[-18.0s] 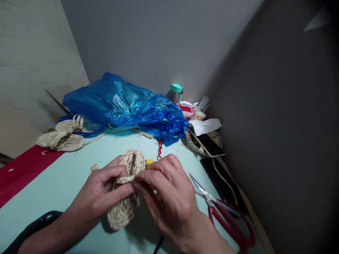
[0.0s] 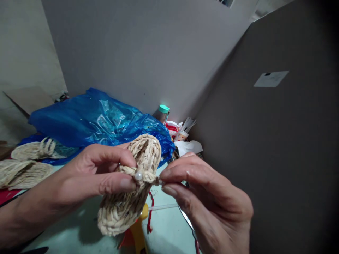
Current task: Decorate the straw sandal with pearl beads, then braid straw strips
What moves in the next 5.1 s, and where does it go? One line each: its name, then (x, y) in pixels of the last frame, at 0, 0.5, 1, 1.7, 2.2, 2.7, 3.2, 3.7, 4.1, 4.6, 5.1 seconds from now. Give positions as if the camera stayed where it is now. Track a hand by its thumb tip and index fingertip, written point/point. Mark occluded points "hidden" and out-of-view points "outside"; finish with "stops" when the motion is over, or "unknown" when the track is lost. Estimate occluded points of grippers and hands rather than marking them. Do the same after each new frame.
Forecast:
woven straw sandal: (131, 186) (135, 182) (135, 177) (138, 171) (137, 182) (136, 191) (138, 186) (138, 190) (134, 198) (123, 203) (119, 214)
white pearl bead: (139, 176) (143, 183) (145, 182) (148, 181) (144, 178) (142, 181) (147, 181) (145, 182) (141, 186) (141, 198) (129, 209)
white pearl bead: (160, 182) (152, 187) hidden hidden hidden hidden hidden hidden (149, 190) (144, 206) (127, 217)
left hand: (133, 179)/(133, 182) (138, 186)/(142, 187) (141, 180)/(139, 188) (140, 178)/(140, 184) (138, 177)/(138, 182) (137, 184)/(137, 186) (141, 184)/(143, 179) (139, 184)/(140, 177) (138, 189)/(141, 181) (134, 196)/(141, 191) (82, 202)/(87, 187)
right hand: (163, 186)/(162, 187) (153, 194)/(155, 188) (153, 187)/(156, 183) (160, 192)/(159, 194) (166, 199)/(159, 177) (164, 188)/(157, 183) (157, 189)/(159, 189) (157, 189)/(157, 192) (184, 182)/(176, 167) (155, 181)/(154, 168) (139, 228)/(153, 205)

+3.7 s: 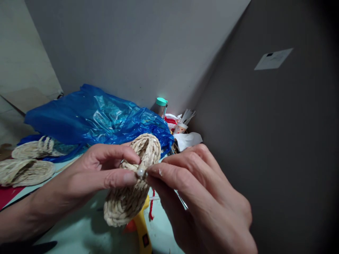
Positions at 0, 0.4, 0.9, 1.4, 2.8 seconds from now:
woven straw sandal: (133, 180) (128, 187) (118, 193) (116, 204) (106, 221)
yellow hot glue gun: (141, 220) (141, 220) (141, 220) (141, 220) (130, 226)
white pearl bead: (140, 172) (135, 176) (136, 188) (125, 198) (97, 225)
white pearl bead: hidden (144, 179) (139, 195) (124, 206) (105, 224)
left hand: (134, 174)/(135, 167) (133, 179)/(135, 171) (129, 186)/(136, 181) (76, 193)/(82, 180) (99, 223)/(110, 219)
right hand: (149, 177)/(150, 180) (176, 168)/(167, 154) (151, 171)/(150, 158) (136, 216)/(150, 194) (126, 243)/(121, 248)

